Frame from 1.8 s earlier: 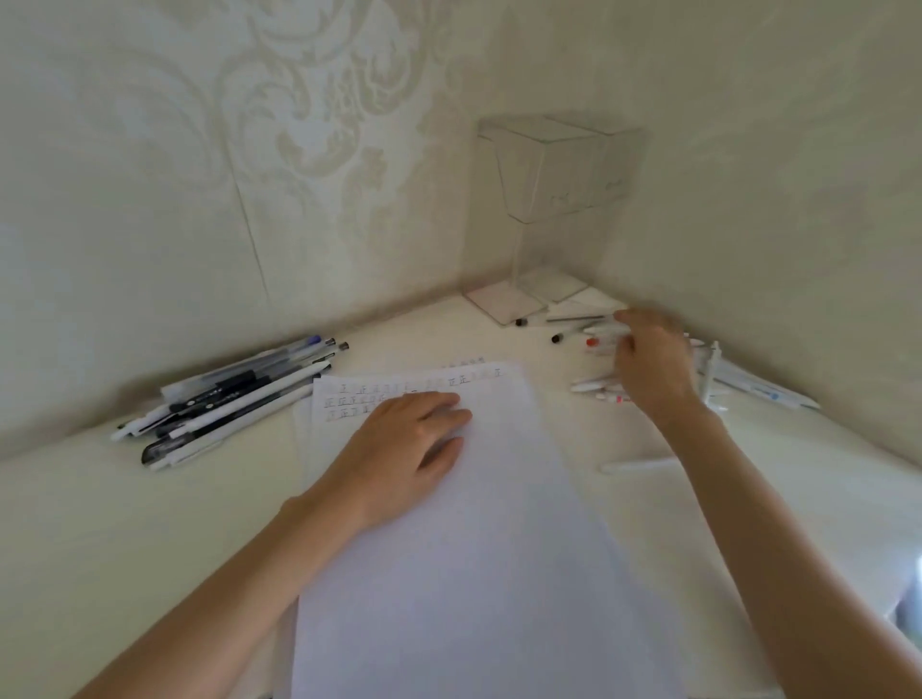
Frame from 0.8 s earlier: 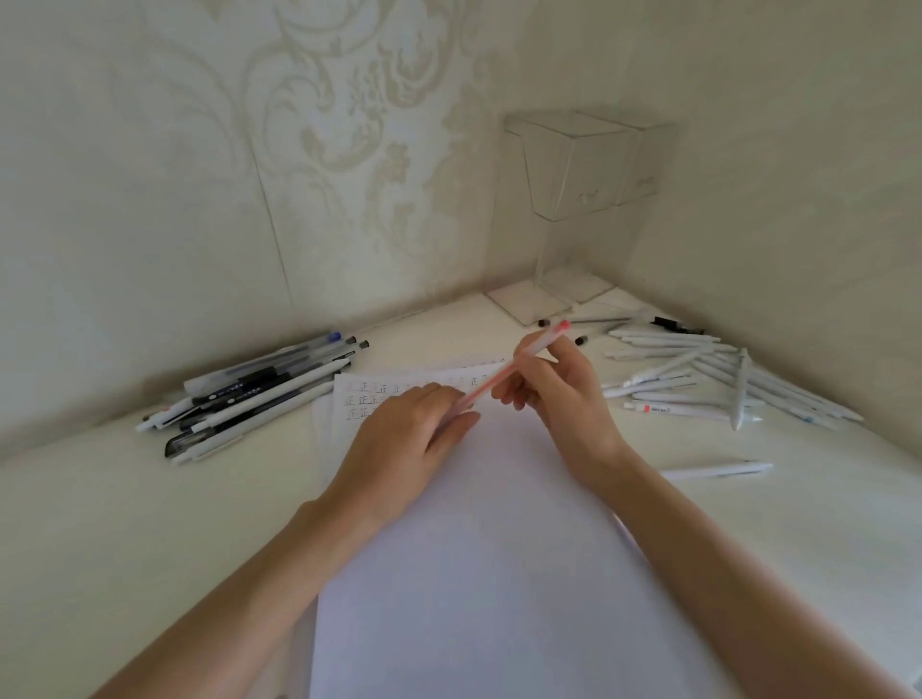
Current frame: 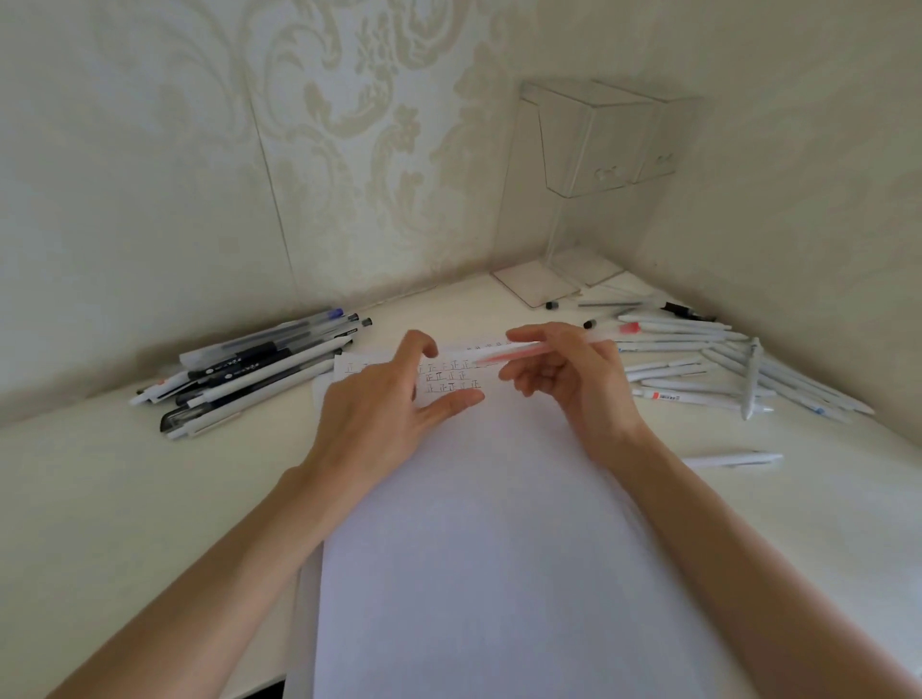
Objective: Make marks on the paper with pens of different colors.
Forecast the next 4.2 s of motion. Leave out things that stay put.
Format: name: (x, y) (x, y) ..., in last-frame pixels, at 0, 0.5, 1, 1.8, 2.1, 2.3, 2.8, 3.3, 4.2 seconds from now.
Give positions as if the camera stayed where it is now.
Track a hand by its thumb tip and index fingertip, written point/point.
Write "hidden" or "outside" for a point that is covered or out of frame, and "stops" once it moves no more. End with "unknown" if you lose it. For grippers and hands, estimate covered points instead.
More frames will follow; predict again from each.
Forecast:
translucent red gel pen: (545, 347) (556, 336) (542, 341) (541, 340) (553, 341) (551, 343) (541, 347) (545, 345) outside
left hand: (478, 393)/(431, 357) (490, 423)/(493, 383) (486, 413)/(495, 379) (442, 388)/(451, 363) (470, 391)/(469, 358) (479, 390)/(472, 371) (479, 392)/(464, 400) (481, 394)/(468, 403) outside/(804, 644)
right hand: (538, 326)/(508, 340) (512, 346)/(522, 359) (501, 357)/(515, 366) (500, 358)/(520, 365) (493, 341)/(507, 358) (482, 338)/(505, 361) (468, 348)/(505, 377) (476, 362)/(513, 380) outside

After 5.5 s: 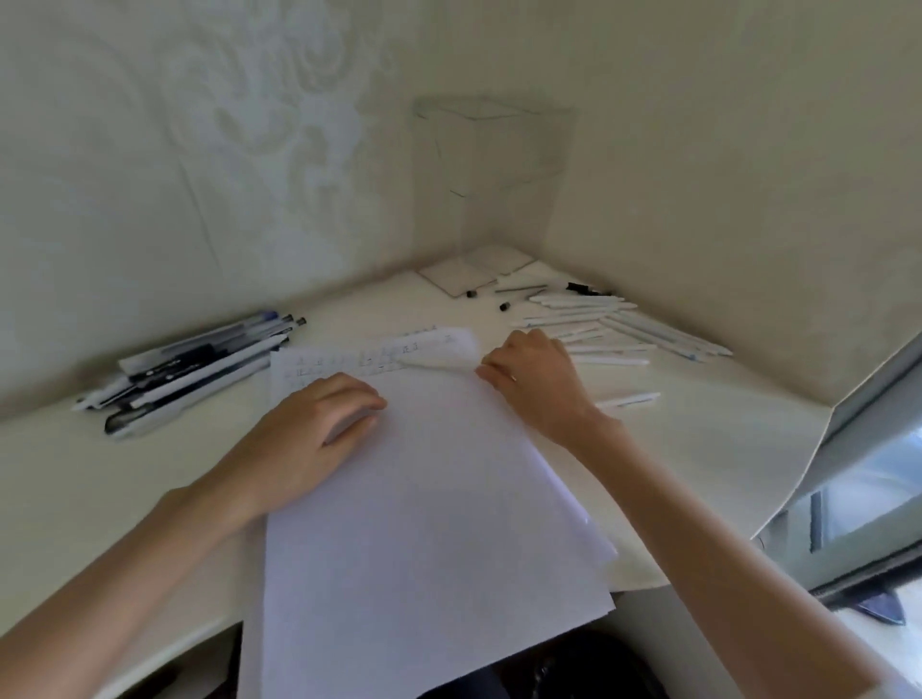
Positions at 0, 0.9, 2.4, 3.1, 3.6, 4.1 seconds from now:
white pen with blue label: (461, 369) (449, 344) (443, 309) (437, 312) (405, 378) (455, 403)
left hand: (379, 416)/(389, 407) (362, 414)/(376, 414) (389, 417)/(397, 397) (389, 416)/(399, 395) (404, 421)/(410, 359) (458, 457)/(471, 404)
right hand: (484, 359)/(484, 364) (380, 345)/(415, 366) (399, 338)/(416, 339) (397, 344)/(414, 344) (379, 338)/(387, 332) (466, 364)/(451, 343)

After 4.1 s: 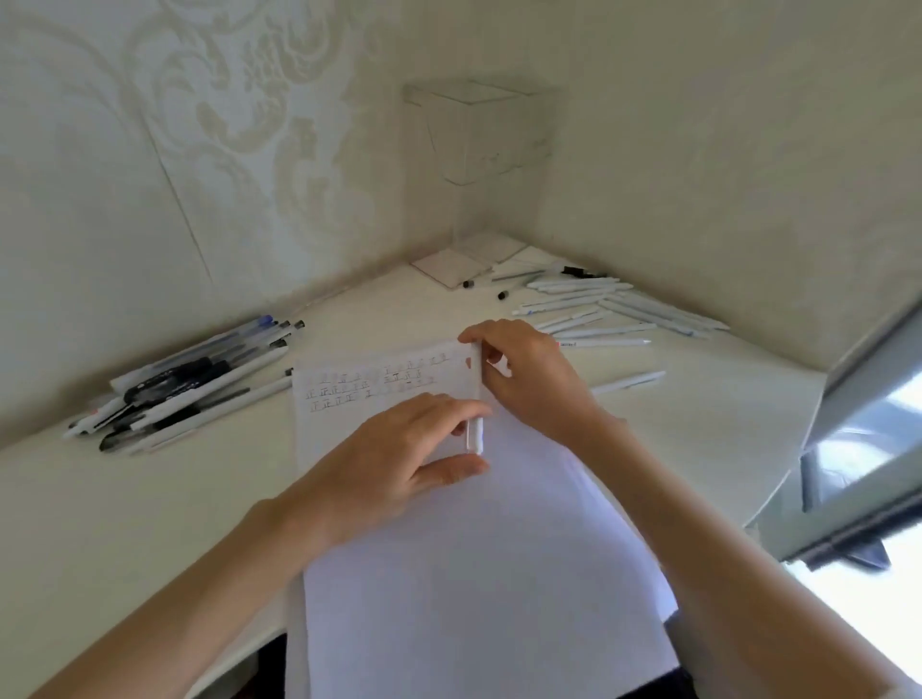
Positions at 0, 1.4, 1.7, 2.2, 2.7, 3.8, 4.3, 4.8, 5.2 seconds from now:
white pen with red label: (619, 385) (619, 385) (582, 388) (519, 393) (453, 398) (500, 324) (496, 325) stops
left hand: (491, 456)/(495, 401) (618, 479)/(592, 446) (511, 452)/(500, 427) (406, 432)/(410, 415) (396, 417)/(404, 415) (416, 431)/(423, 413) (447, 447)/(458, 400) stops
right hand: (481, 358)/(463, 337) (622, 392)/(608, 368) (599, 368)/(596, 362) (456, 364)/(469, 391) (463, 395)/(456, 392) (488, 282)/(461, 302) (451, 349)/(474, 348) stops

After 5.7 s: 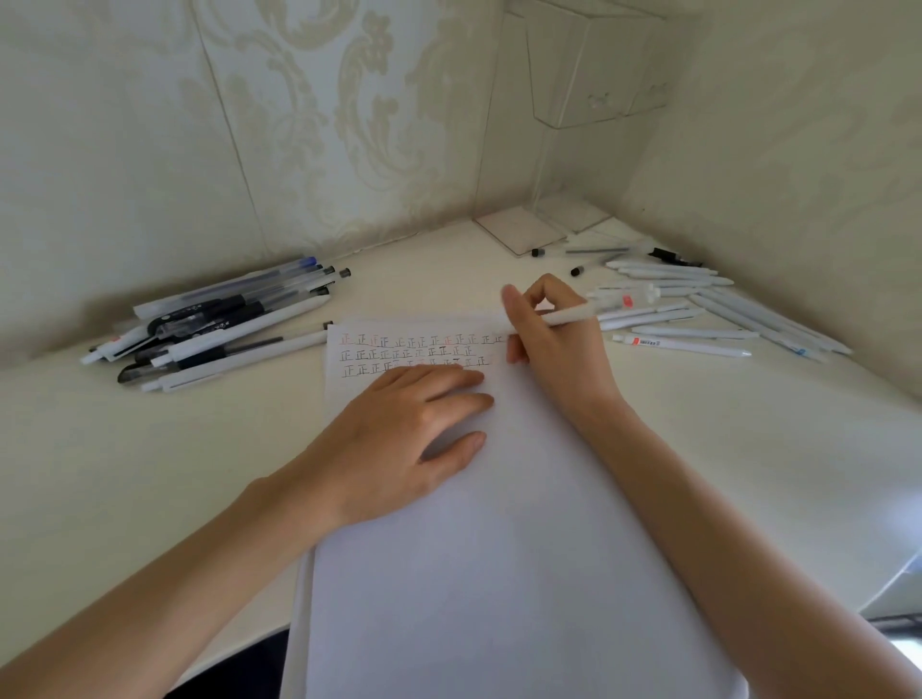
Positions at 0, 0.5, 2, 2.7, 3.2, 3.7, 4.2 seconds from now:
white pen with red label: (579, 313) (469, 383) (299, 310) stops
white pen with red label: (638, 310) (638, 310) (583, 301) (528, 290) (547, 293) (533, 305) (575, 307)
left hand: (482, 433)/(488, 401) (498, 466)/(504, 385) (452, 408)/(467, 375) (432, 382)/(442, 378) (432, 382)/(440, 378) (435, 388)/(449, 380) (464, 428)/(479, 393)
right hand: (504, 298)/(529, 324) (462, 328)/(450, 305) (599, 303)/(601, 292) (528, 313)/(512, 273) (511, 297)/(507, 283) (493, 302)/(514, 281) (493, 317)/(519, 333)

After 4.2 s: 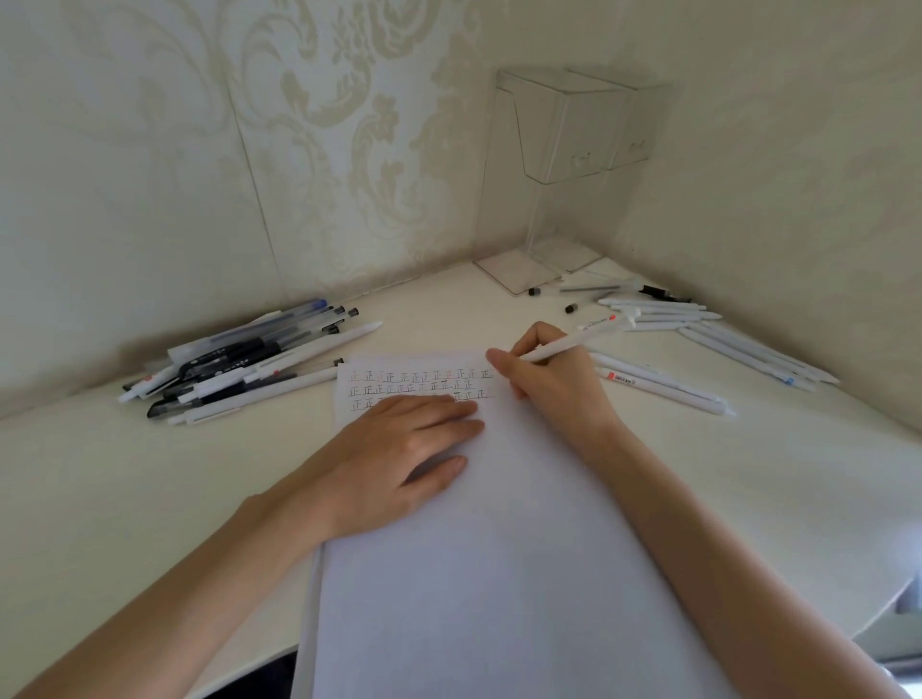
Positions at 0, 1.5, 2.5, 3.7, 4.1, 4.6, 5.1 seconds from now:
white pen with red label: (565, 343) (564, 339) (400, 328) (377, 360) stops
white pen with blue label: (634, 366) (634, 366) (581, 340) (512, 370) (497, 391) (567, 348) (593, 331)
left hand: (463, 458)/(479, 425) (462, 458)/(481, 423) (407, 374)/(407, 335) (412, 403)/(420, 406) (411, 402)/(422, 405) (468, 476)/(479, 435) (533, 479)/(548, 420)
right hand: (491, 353)/(515, 367) (510, 369)/(535, 369) (576, 332)/(568, 294) (482, 358)/(476, 355) (486, 386)/(481, 380) (496, 361)/(518, 362) (545, 299)/(529, 337)

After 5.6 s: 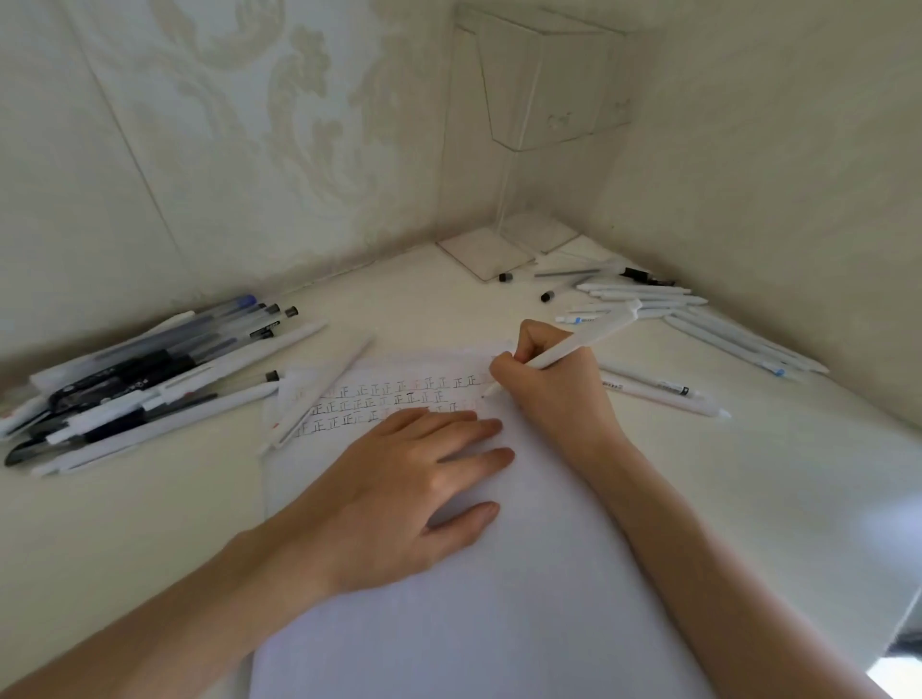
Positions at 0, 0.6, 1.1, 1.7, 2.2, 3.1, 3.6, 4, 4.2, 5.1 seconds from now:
white pen with blue label: (566, 346) (567, 346) (562, 347) (477, 406) (406, 329) (324, 386) stops
white pen with black label: (643, 379) (643, 379) (643, 379) (643, 379) (643, 379) (632, 357) (517, 431) (489, 424) (533, 354) (589, 368)
left hand: (494, 501)/(500, 456) (493, 500)/(502, 454) (495, 499)/(504, 453) (508, 516)/(509, 378) (429, 422)/(434, 373) (478, 490)/(478, 443) (419, 440)/(427, 441) (409, 431)/(422, 433) (408, 432)/(421, 417) (477, 506)/(483, 464)
right hand: (500, 362)/(533, 369) (505, 365)/(540, 369) (501, 369)/(536, 373) (502, 363)/(462, 318) (464, 338)/(465, 283) (600, 343)/(603, 346) (512, 367)/(495, 376) (491, 417)/(483, 406) (539, 365)/(508, 347) (536, 309)/(507, 359)

